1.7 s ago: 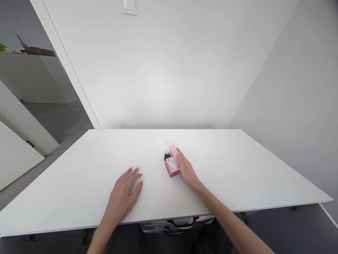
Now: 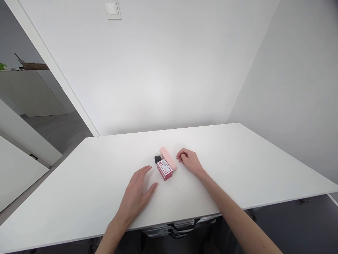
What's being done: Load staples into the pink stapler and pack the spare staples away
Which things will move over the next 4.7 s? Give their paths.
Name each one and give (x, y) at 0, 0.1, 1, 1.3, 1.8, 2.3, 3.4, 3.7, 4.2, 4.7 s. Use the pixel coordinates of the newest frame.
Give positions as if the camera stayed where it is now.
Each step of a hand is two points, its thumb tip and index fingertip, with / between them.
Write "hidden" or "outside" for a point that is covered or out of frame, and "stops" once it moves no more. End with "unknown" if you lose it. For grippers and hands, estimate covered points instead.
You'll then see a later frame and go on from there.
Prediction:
red and white staple box: (165, 167) (165, 167) (119, 157) (111, 156) (109, 163) stops
red and white staple box: (164, 174) (164, 174) (115, 160) (104, 158) (94, 160) (98, 166) stops
red and white staple box: (164, 177) (164, 177) (112, 163) (101, 162) (93, 164) hidden (90, 174) stops
black binder clips: (157, 159) (157, 159) (157, 159) (157, 159) (157, 159) (157, 159) (157, 162) (150, 158) (133, 158) (114, 158)
left hand: (154, 183)/(151, 168) (163, 180)/(158, 161) (125, 158)/(118, 149) (111, 153)/(107, 150) (97, 155)/(91, 153) (88, 159)/(82, 155) (157, 167)/(161, 161) (151, 158)/(156, 154) (127, 157)/(125, 150) (142, 158)/(139, 147)

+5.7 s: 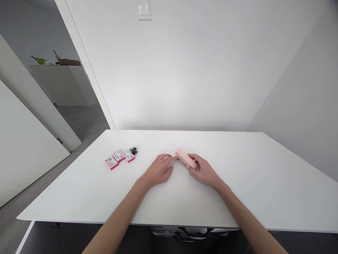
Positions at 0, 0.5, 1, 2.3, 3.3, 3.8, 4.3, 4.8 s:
pink stapler: (186, 159) (187, 163) (187, 165) stops
left hand: (172, 167)/(180, 159) (180, 167)/(183, 164) (183, 168)/(184, 169) (185, 173)/(186, 169) (184, 171)/(183, 173) (184, 171)/(183, 173) (185, 172)/(184, 172) (167, 151)/(168, 153)
right hand: (191, 168)/(185, 158) (191, 168)/(186, 163) (184, 168)/(184, 165) (189, 162)/(184, 160) stops

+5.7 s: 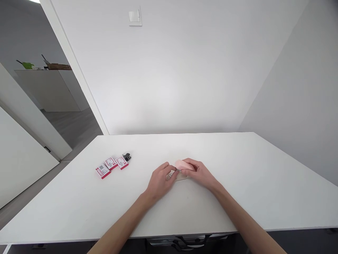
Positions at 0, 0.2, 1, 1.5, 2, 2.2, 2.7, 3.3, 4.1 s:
pink stapler: (182, 168) (184, 166) (180, 166) (158, 158) (134, 154) stops
silver strip of staples: hidden hidden hidden hidden hidden (164, 169) (173, 175) (181, 167) (182, 167)
left hand: (177, 171)/(177, 176) (173, 170)/(172, 162) (173, 169)/(173, 161) (159, 159)/(154, 161) (165, 163)/(165, 161) (166, 157)/(173, 164) (165, 157)/(181, 164) (150, 153)/(153, 152) (112, 172)/(101, 159)
right hand: (182, 170)/(180, 168) (182, 167)/(180, 164) (181, 169)/(176, 162) (184, 168)/(183, 155) (183, 168)/(181, 161) (183, 168)/(181, 163) (178, 177)/(175, 173) (182, 167)/(182, 169) (183, 167)/(184, 169)

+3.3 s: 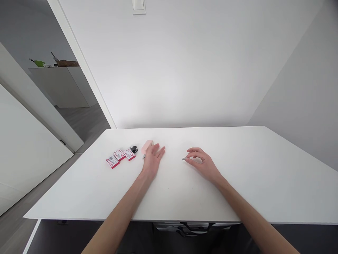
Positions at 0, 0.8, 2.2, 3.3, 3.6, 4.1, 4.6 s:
red and white staple box: (112, 162) (111, 163) (181, 150) (181, 151) (181, 151) (178, 157) (188, 165)
silver strip of staples: (185, 159) (186, 159) (186, 158) hidden hidden (192, 150) (187, 153)
left hand: (155, 145)/(158, 145) (120, 162)/(109, 150) (185, 159)/(176, 147) (183, 155)/(178, 146) (183, 155)/(179, 147) (177, 146)/(175, 150) (183, 153)/(187, 154)
right hand: (186, 159)/(186, 161) (188, 159)/(188, 161) (189, 156)/(186, 158) (191, 153)/(188, 154) (192, 152)/(189, 154) (194, 150)/(192, 153) (190, 154)/(190, 155)

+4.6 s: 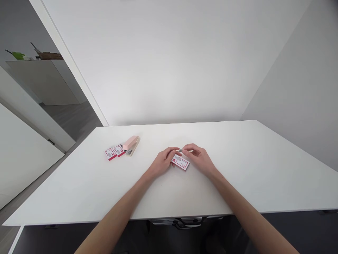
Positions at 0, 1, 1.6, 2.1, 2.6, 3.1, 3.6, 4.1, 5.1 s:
red and white staple box: (180, 162) (179, 161) (177, 151) (177, 153) (178, 153) (179, 151) stops
left hand: (176, 151)/(181, 151) (169, 144)/(178, 151) (169, 145)/(175, 142) (170, 146)/(175, 143) (174, 148)/(176, 143) (173, 146)/(177, 146) (174, 149)/(175, 146) (170, 148)/(173, 146) (171, 146)/(174, 145)
right hand: (183, 151)/(183, 152) (179, 157)/(179, 149) (181, 157)/(178, 149) (179, 160)/(177, 150) (179, 159)/(177, 149) (181, 157)/(179, 148) stops

